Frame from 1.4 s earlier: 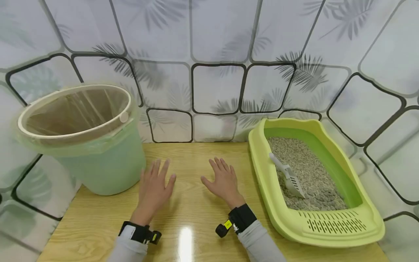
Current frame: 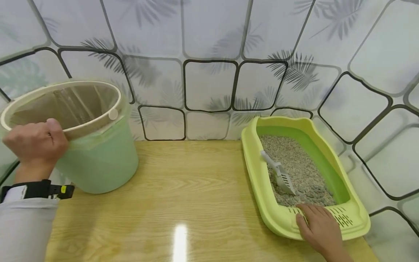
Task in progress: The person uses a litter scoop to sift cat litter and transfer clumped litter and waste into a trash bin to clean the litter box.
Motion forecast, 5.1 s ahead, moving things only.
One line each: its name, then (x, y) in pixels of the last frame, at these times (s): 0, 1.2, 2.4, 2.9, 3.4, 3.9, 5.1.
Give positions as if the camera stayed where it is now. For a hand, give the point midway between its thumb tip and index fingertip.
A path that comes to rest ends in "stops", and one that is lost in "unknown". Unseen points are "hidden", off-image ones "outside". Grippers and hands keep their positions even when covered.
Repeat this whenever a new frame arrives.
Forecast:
light green trash bin with liner: (79, 136) (150, 132) (209, 136) stops
white slotted litter scoop: (281, 175) (281, 175) (302, 167) (302, 183) (280, 161) (270, 151) (301, 136)
left hand: (49, 133) (135, 131) (205, 132) stops
right hand: (296, 209) (295, 201) (324, 155) (323, 188) (296, 165) (276, 158) (307, 156)

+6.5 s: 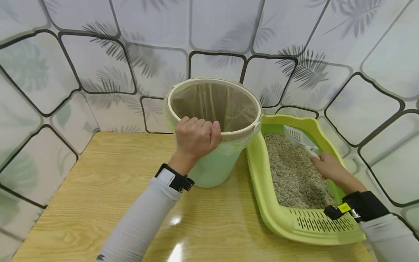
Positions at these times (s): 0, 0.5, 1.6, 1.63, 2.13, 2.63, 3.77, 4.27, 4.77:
white slotted litter scoop: (300, 140) (300, 140) (301, 139) (301, 138) (281, 93) (238, 93) hidden (301, 185) (285, 163)
right hand: (312, 161) (311, 162) (314, 158) (314, 156) (298, 115) (266, 109) unknown

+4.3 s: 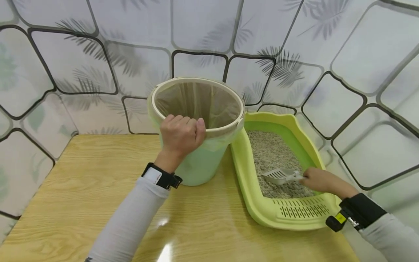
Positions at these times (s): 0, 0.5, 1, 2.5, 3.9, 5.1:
white slotted litter scoop: (282, 177) (267, 158) hidden (295, 130) (278, 140) (287, 130)
right hand: (300, 183) (279, 163) unknown

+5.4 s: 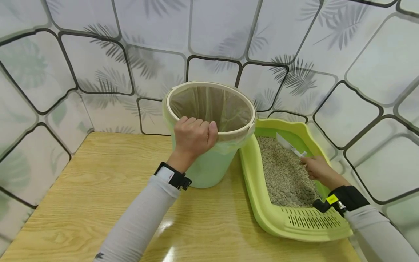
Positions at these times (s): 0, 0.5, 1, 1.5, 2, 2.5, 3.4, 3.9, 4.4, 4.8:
white slotted litter scoop: (290, 146) (293, 140) (289, 95) (232, 96) (221, 93) (301, 137) (272, 160) (270, 151) (281, 150) (295, 142)
right hand: (300, 161) (303, 157) (303, 116) (257, 109) (254, 103) (320, 148) (281, 166) (275, 161) (289, 166) (302, 165)

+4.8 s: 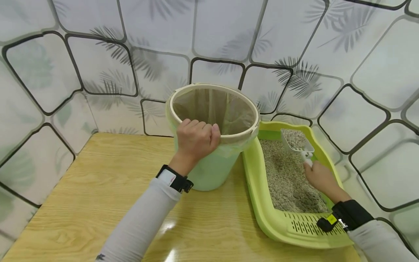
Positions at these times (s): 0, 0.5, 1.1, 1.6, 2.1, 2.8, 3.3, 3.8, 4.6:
white slotted litter scoop: (299, 145) (308, 134) (313, 130) (299, 147) (292, 149) (294, 137) (300, 138) (303, 140) (297, 137)
right hand: (306, 169) (313, 160) (315, 155) (314, 168) (306, 167) (303, 158) (309, 159) (313, 161) (306, 152)

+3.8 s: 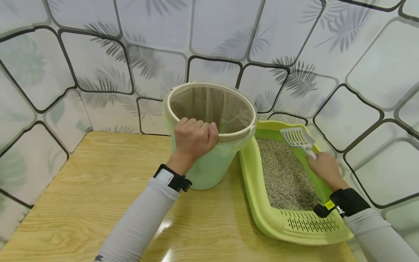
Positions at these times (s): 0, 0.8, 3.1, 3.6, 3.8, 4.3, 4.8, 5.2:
white slotted litter scoop: (299, 139) (294, 136) (304, 190) (291, 174) (286, 167) (277, 155) (291, 150) (299, 143)
right hand: (309, 160) (303, 151) (319, 193) unknown

